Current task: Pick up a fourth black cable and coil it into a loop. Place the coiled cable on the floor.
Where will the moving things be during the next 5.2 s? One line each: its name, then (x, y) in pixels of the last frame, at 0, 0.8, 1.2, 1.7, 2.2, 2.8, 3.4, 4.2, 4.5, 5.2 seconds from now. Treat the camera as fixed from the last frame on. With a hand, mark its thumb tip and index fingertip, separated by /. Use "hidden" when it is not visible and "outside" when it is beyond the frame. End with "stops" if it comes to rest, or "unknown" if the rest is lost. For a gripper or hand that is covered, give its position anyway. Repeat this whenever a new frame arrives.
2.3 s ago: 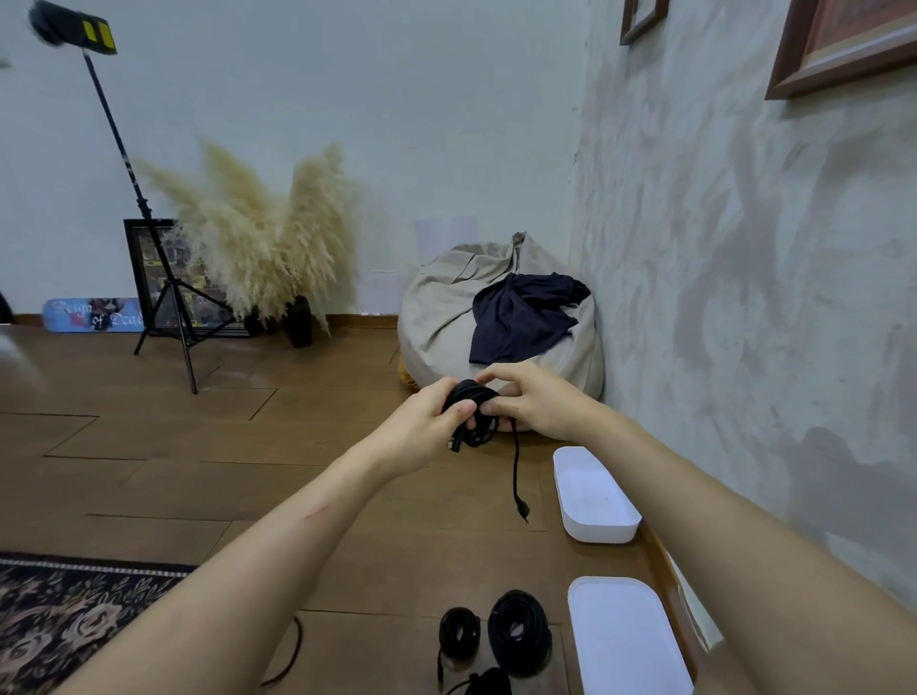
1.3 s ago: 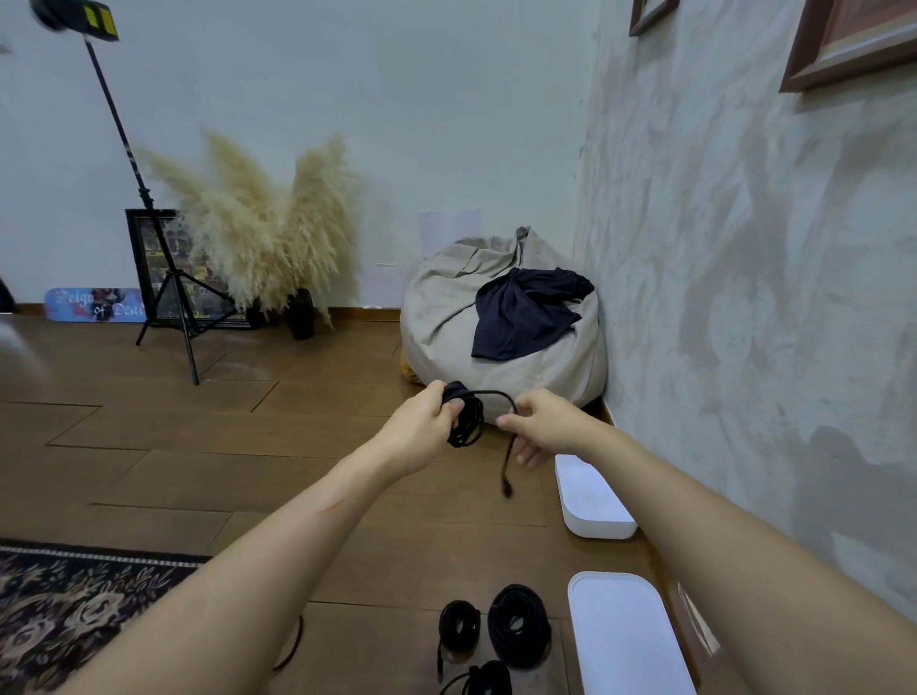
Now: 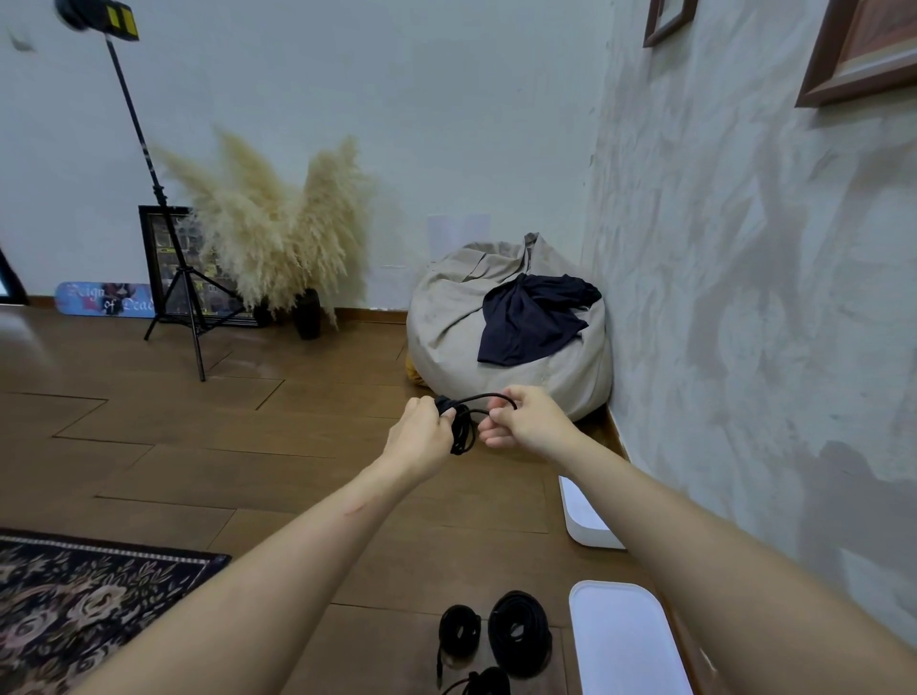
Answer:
coiled thin black cable: (460, 424) (458, 416) (467, 405) (471, 407) (468, 406) (489, 415) (484, 423) (475, 508) stops
left hand: (447, 403)/(437, 417) (451, 402)/(440, 415) (461, 398)/(452, 414) (462, 390)/(452, 407) (465, 400)/(461, 409) (472, 422)/(477, 417) (467, 426)/(473, 432) (454, 508)/(456, 509) (461, 508)/(459, 514) (460, 513)/(456, 518)
right hand: (497, 413)/(488, 412) (487, 392)/(482, 418) (475, 408)/(479, 405) (483, 386)/(479, 394) (464, 388)/(471, 427) (469, 407)/(488, 422) (472, 421)/(488, 427) (475, 506)/(478, 507) stops

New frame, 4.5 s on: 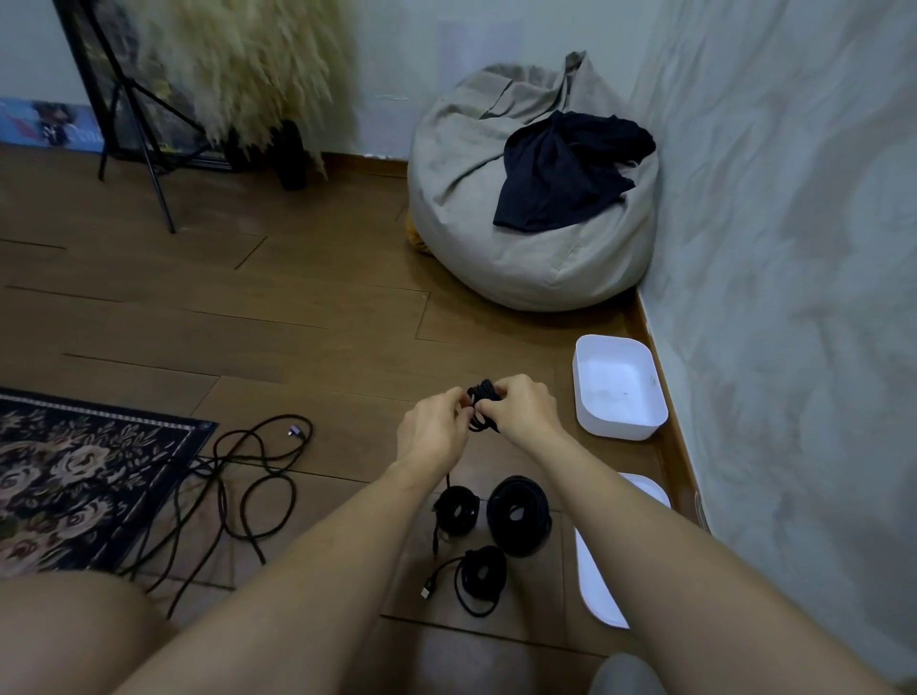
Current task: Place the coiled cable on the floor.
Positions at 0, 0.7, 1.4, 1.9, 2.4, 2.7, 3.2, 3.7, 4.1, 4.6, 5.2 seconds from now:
coiled thin black cable: (483, 404) (479, 403) (474, 409) (468, 410) (466, 405) (468, 401) (462, 409) (468, 410) (465, 393) (468, 400) (452, 408)
left hand: (468, 400)/(466, 406) (467, 406)/(461, 409) (453, 395)/(454, 401) (437, 402)/(444, 406) (437, 395)/(437, 392) (449, 392)/(450, 385) (459, 387)/(461, 384) (471, 384)/(459, 378) (473, 387)/(445, 370) (472, 394)/(451, 365) (458, 403)/(440, 369)
right hand: (483, 399)/(483, 405) (480, 400)/(480, 401) (480, 400)/(480, 398) (470, 407)/(470, 399) (470, 400)/(466, 392) (469, 397)/(465, 391) (442, 416)/(456, 416) (452, 412)/(458, 415) (456, 404)/(455, 403) (498, 404)/(495, 391) (488, 422)/(488, 414)

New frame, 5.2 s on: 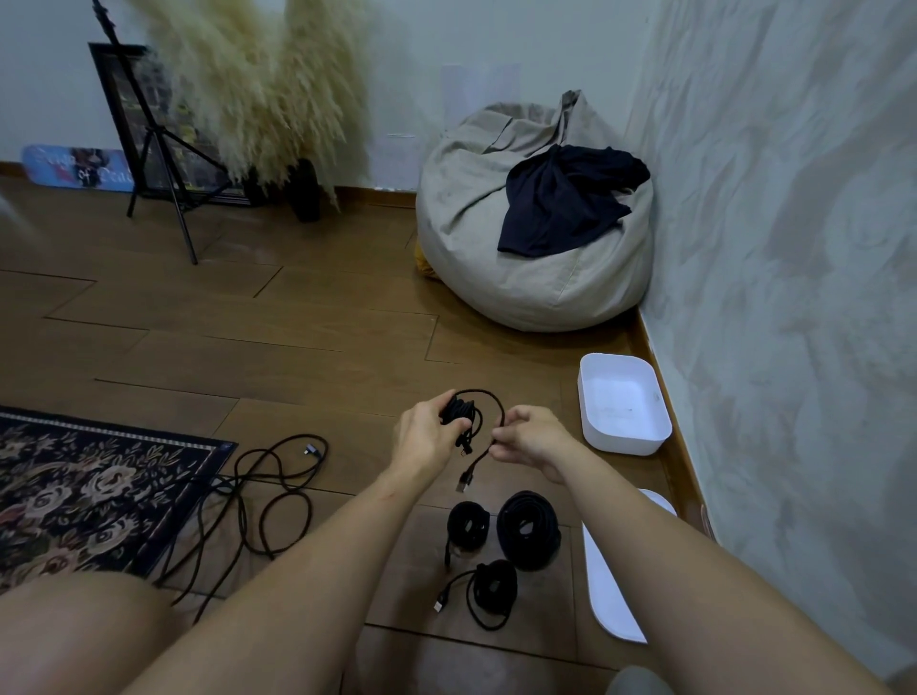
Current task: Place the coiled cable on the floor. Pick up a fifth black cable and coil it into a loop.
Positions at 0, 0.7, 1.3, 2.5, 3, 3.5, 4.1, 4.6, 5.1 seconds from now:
coiled thin black cable: (461, 421) (466, 434) (464, 433) (480, 421) (487, 427) (477, 445) (477, 482) (477, 490) (483, 500)
left hand: (467, 417)/(450, 385) (473, 435)/(459, 402) (466, 426)/(448, 399) (479, 411)/(458, 396) (465, 432)/(468, 405) (461, 454)/(462, 427) (419, 493)/(420, 491) (456, 485)/(455, 492) (450, 501)/(449, 498)
right hand: (496, 435)/(495, 427) (522, 412)/(524, 401) (501, 423)/(508, 411) (502, 407)/(496, 408) (485, 413)/(491, 414) (463, 446)/(484, 431) (480, 473)/(482, 464) (481, 485)/(488, 466) (489, 493)/(484, 475)

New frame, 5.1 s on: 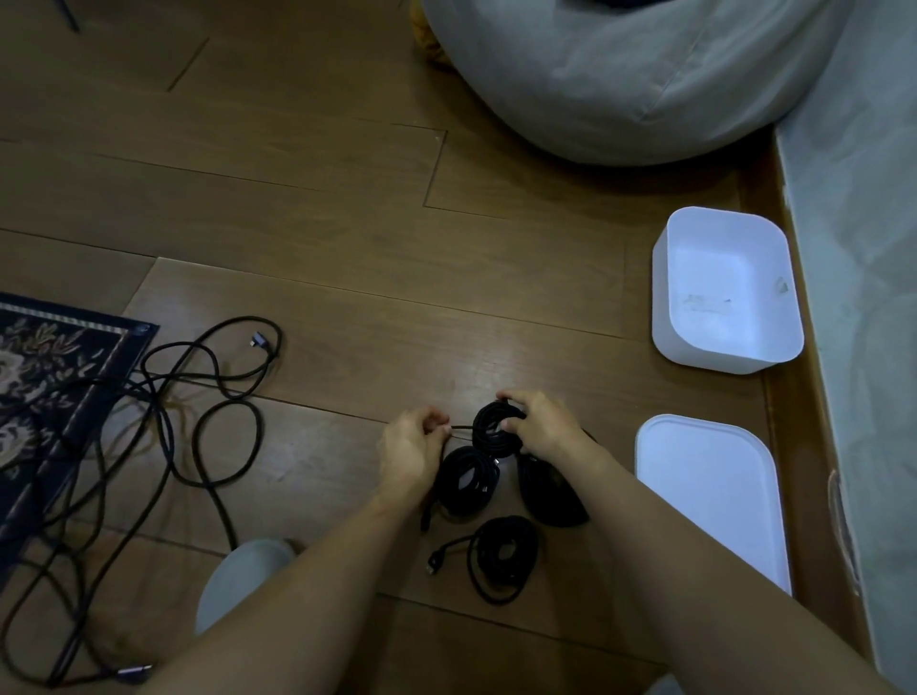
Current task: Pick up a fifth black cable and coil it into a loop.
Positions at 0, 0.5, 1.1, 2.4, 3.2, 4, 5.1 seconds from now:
long black braided cable: (160, 444) (160, 444) (160, 444) (188, 413) (157, 379) (353, 299) outside
left hand: (450, 429)/(450, 426) (444, 420)/(449, 417) (223, 447)/(204, 431) (302, 412)/(309, 409) unknown
right hand: (506, 420)/(500, 390) (499, 408)/(490, 391) (336, 426)/(330, 405) (346, 379)/(340, 379) unknown

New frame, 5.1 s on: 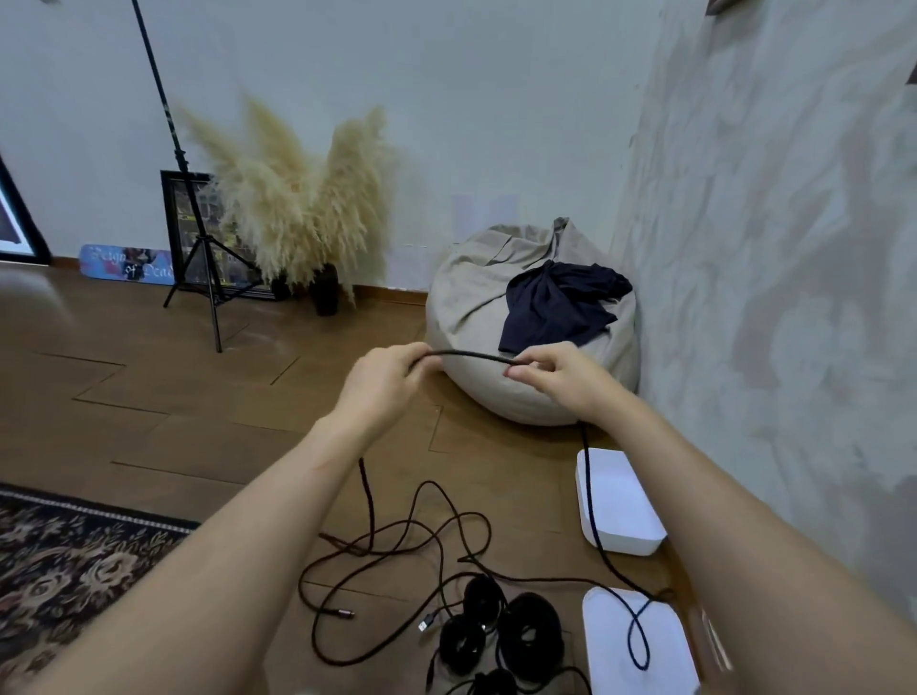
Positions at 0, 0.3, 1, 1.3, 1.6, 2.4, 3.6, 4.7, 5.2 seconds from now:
long black braided cable: (451, 523) (456, 531) (456, 532) (451, 525) (447, 524) (446, 541) (451, 556) (444, 551) (482, 395)
left hand: (437, 353)/(437, 369) (379, 347)/(373, 353) (464, 368)/(464, 384) (434, 371)/(431, 387) (466, 374)/(459, 387) (460, 380)/(450, 396) (469, 371)/(460, 386) (458, 364)/(442, 380) (420, 373)/(400, 387)
right hand: (509, 370)/(507, 379) (569, 372)/(572, 385) (526, 385)/(526, 387) (562, 379)/(562, 391) (511, 370)/(511, 390) (532, 372)/(531, 389) (509, 380)/(505, 370) (516, 383)/(513, 380) (547, 405)/(543, 391)

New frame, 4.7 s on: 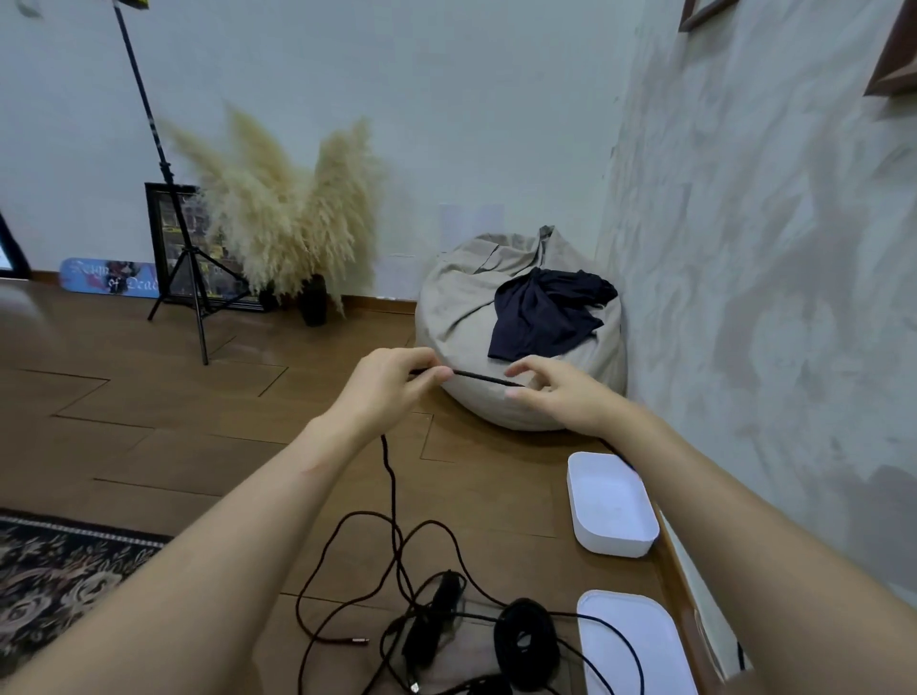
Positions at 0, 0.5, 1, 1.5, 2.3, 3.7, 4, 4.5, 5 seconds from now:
long black braided cable: (437, 552) (471, 397) (477, 401) (481, 374) (460, 394) (474, 392) (477, 383) (469, 397) (481, 383)
left hand: (448, 367)/(432, 383) (410, 376)/(391, 391) (433, 398)/(422, 421) (414, 392)/(400, 419) (404, 386)/(398, 400) (450, 391)/(449, 408) (415, 403)/(413, 427) (444, 393)/(450, 419) (461, 398)/(471, 424)
right hand: (505, 384)/(502, 382) (535, 406)/(532, 393) (525, 397)/(531, 413) (552, 400)/(545, 402) (511, 406)/(510, 421) (493, 399)/(489, 402) (537, 391)/(535, 402) (484, 408)/(484, 412) (499, 382)/(502, 398)

